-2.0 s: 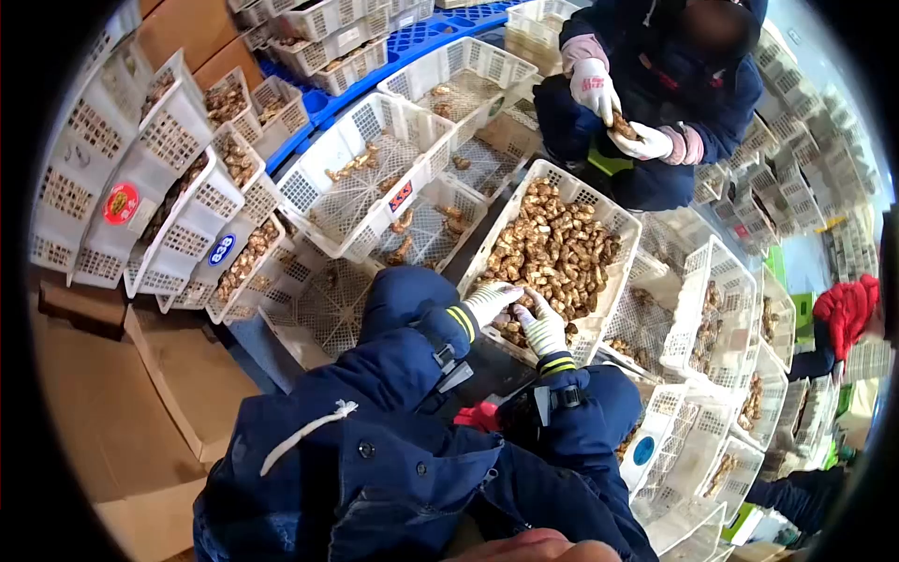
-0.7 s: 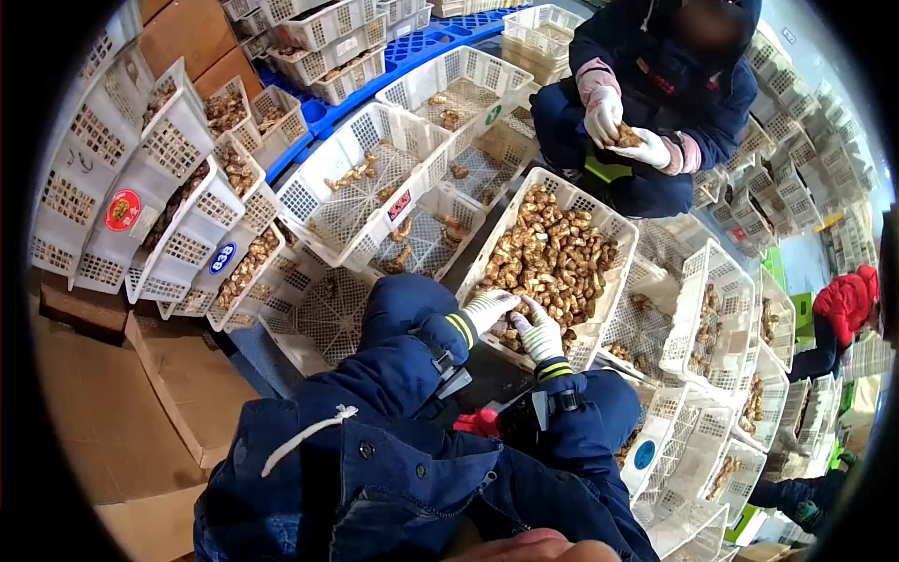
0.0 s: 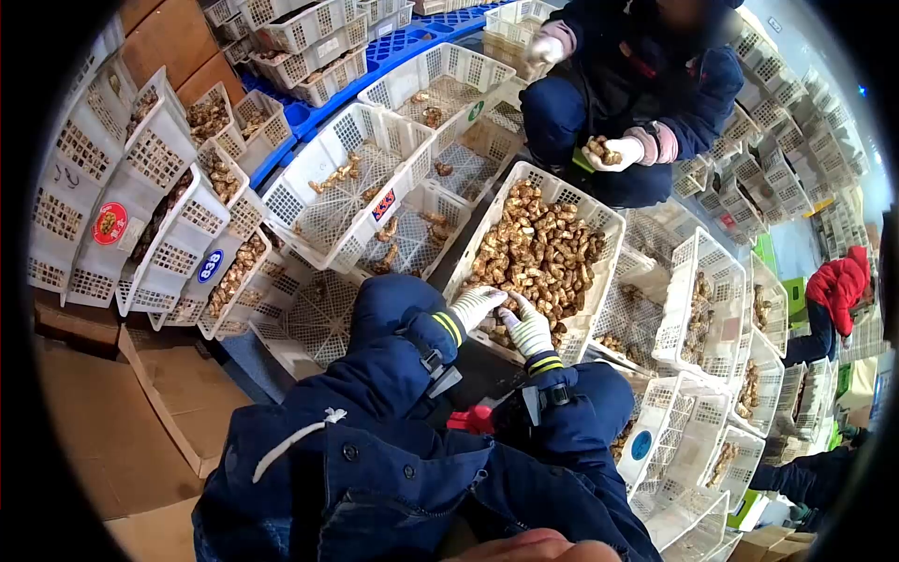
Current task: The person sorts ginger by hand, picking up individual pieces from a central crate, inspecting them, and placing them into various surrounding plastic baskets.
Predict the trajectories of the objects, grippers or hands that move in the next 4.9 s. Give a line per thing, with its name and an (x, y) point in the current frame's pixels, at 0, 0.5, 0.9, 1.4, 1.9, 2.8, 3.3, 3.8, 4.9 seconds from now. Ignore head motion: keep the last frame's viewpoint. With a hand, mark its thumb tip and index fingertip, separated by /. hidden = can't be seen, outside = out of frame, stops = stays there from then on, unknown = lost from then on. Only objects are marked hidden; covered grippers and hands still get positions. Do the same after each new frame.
small bunch of brown ginger pieces: (508, 305) (507, 304) (551, 297) (698, 328) (688, 321) hidden hidden hidden hidden
handful of knobby brown ginger pieces: hidden hidden hidden hidden hidden (517, 297) (509, 307) (506, 320) (489, 302)
left hand: (504, 293)/(507, 294) (503, 292)/(507, 295) (506, 287)/(513, 293) (507, 299)/(508, 304) (496, 275)/(516, 288) (506, 284)/(522, 296) (508, 294)/(515, 291) (512, 302)/(515, 305) (487, 276)/(501, 289)
right hand: (504, 312)/(513, 295) (502, 312)/(512, 291) (545, 298)/(553, 290) (719, 323)/(705, 312) (709, 322)/(697, 311) (556, 289)/(547, 286) (509, 315)/(522, 288) (628, 286)/(614, 282) (548, 310)/(551, 304)

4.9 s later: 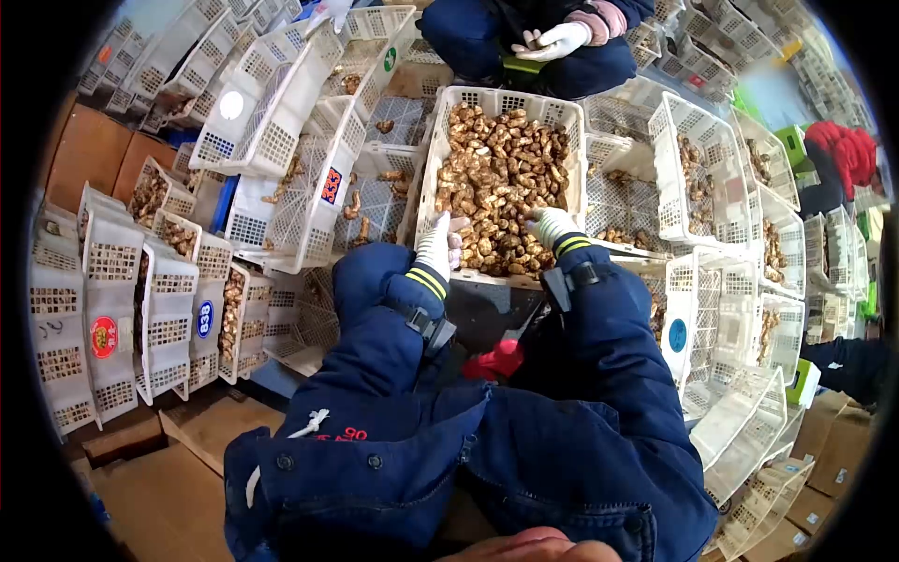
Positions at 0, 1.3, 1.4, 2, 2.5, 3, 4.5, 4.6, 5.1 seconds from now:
handful of knobby brown ginger pieces: (458, 239) (465, 234) (463, 236) (459, 233) (432, 218) (444, 233) stops
left hand: (445, 214)/(465, 221) (455, 214)/(467, 220) (455, 213)/(467, 222) (456, 214)/(459, 202) (423, 196)/(430, 195) (445, 214)/(445, 205) (434, 201)/(441, 202) stops
right hand: (525, 225)/(527, 217) (500, 230)/(495, 221) (495, 230)/(495, 222) (493, 197)/(481, 212) (489, 223)/(489, 216) (478, 219)/(484, 217) (521, 186)/(519, 177) (516, 208)/(519, 198) (501, 198)/(497, 201)

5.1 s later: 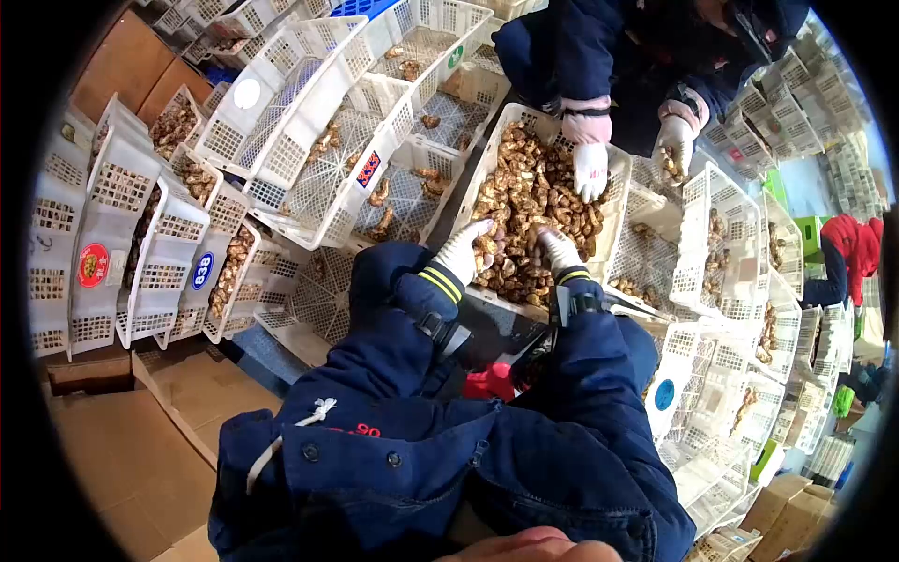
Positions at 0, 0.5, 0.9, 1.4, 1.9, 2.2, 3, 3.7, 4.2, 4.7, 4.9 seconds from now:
handful of knobby brown ginger pieces: (485, 247) (485, 248) (488, 249) (487, 250) (489, 253) (495, 250) (512, 261) (508, 270) (650, 256) (659, 252) (665, 248)
left hand: (486, 223)/(491, 225) (487, 222)/(494, 225) (490, 223)/(498, 228) (490, 221)/(496, 223) (491, 226)/(495, 229) (485, 225)/(503, 215) (499, 234)/(518, 233) (503, 243)/(518, 240) (525, 248)/(526, 255) (544, 241)/(543, 223) (533, 238)/(533, 231)
right hand: (540, 229)/(534, 230) (559, 230)/(557, 235) (544, 260)/(560, 253) (577, 222)/(560, 213) (632, 241)/(601, 231) (575, 254)/(561, 247) (546, 256)/(552, 240) (515, 292)/(512, 266) (671, 245)/(659, 242) (682, 244)/(667, 234) (696, 248)/(674, 222)

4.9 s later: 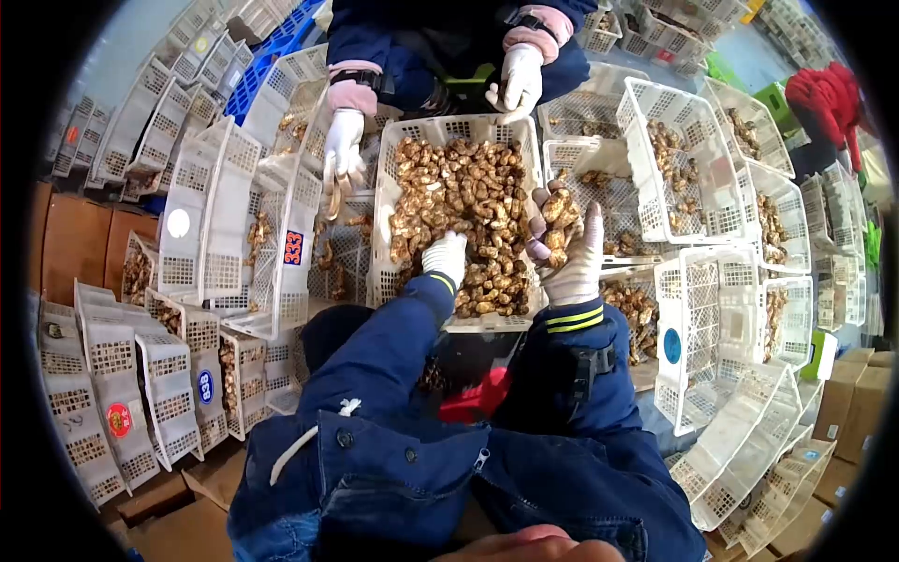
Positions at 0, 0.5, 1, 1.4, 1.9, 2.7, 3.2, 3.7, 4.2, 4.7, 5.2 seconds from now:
handful of knobby brown ginger pieces: (558, 221) (547, 232) (669, 208) hidden hidden hidden hidden hidden hidden hidden hidden
left hand: (455, 250)/(455, 241) (455, 258)/(462, 249) (405, 280)/(417, 271) (405, 307)/(411, 311) (421, 353)/(429, 334) (428, 328)/(436, 315) (430, 329)/(433, 317) stops
right hand: (600, 203)/(559, 185) (571, 211)/(554, 196) (699, 197)/(683, 188) (463, 274)/(470, 247) (426, 361)/(418, 318) (429, 344)/(433, 306) (432, 340)/(443, 314) (433, 342)/(442, 316) (441, 331)/(446, 313) (431, 341)/(445, 319) (436, 340)/(443, 320)

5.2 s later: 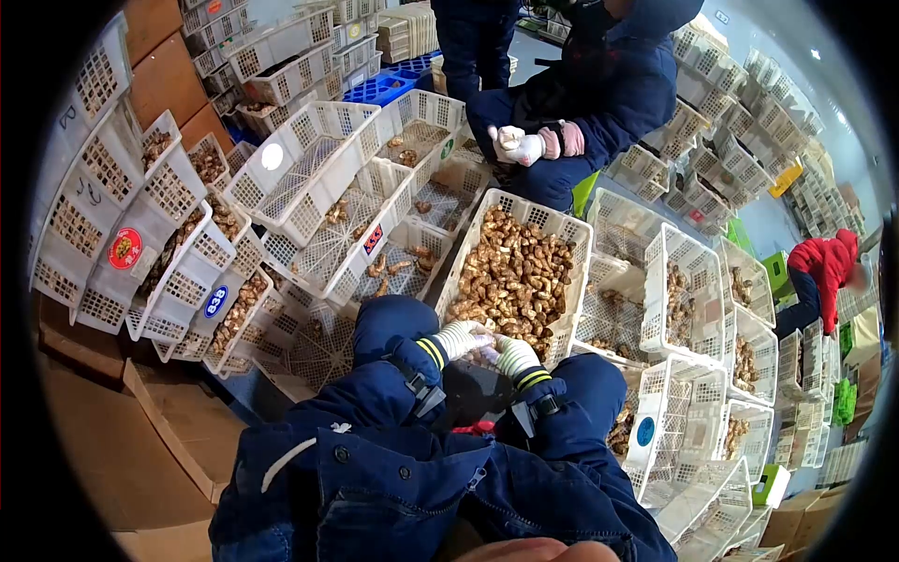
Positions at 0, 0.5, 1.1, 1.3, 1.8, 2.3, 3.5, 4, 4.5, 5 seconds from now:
left hand: (491, 339)/(490, 335) (489, 341)/(489, 337) (466, 295)/(469, 291) (470, 296)/(472, 293) (458, 264)/(465, 264) (474, 276)/(473, 277) (473, 284)/(471, 283) (477, 297)/(476, 292) stops
right hand: (485, 350)/(493, 339) (486, 350)/(494, 338) (539, 309)/(543, 299) (529, 328)/(527, 321) (485, 397)/(494, 393) (484, 380)/(491, 385) (468, 379)/(478, 372) (507, 353)/(503, 355) (502, 352)/(499, 355) (499, 353)/(497, 355)

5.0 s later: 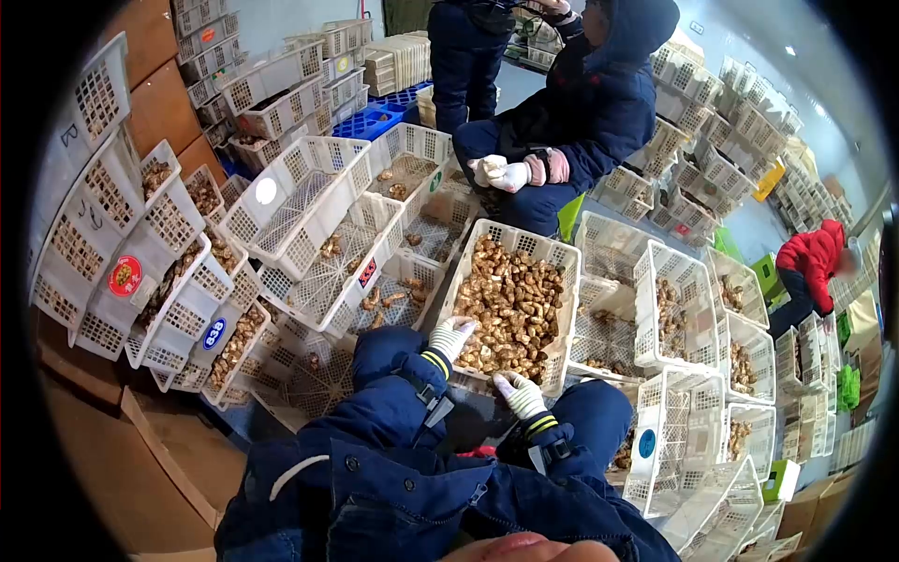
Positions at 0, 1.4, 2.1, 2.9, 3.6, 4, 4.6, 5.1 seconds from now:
left hand: (474, 324)/(471, 320) (474, 324)/(472, 320) (469, 311)/(479, 309) (472, 318)/(479, 313) (473, 321)/(480, 316) (472, 318)/(479, 313) (462, 308)/(491, 311) (461, 306)/(490, 310)
right hand: (496, 377)/(495, 379) (492, 380)/(491, 382) (490, 382)/(490, 383) (487, 382)/(488, 384) (496, 374)/(492, 374) (515, 356)/(505, 357) (545, 336)/(528, 336) (533, 336)/(517, 332)

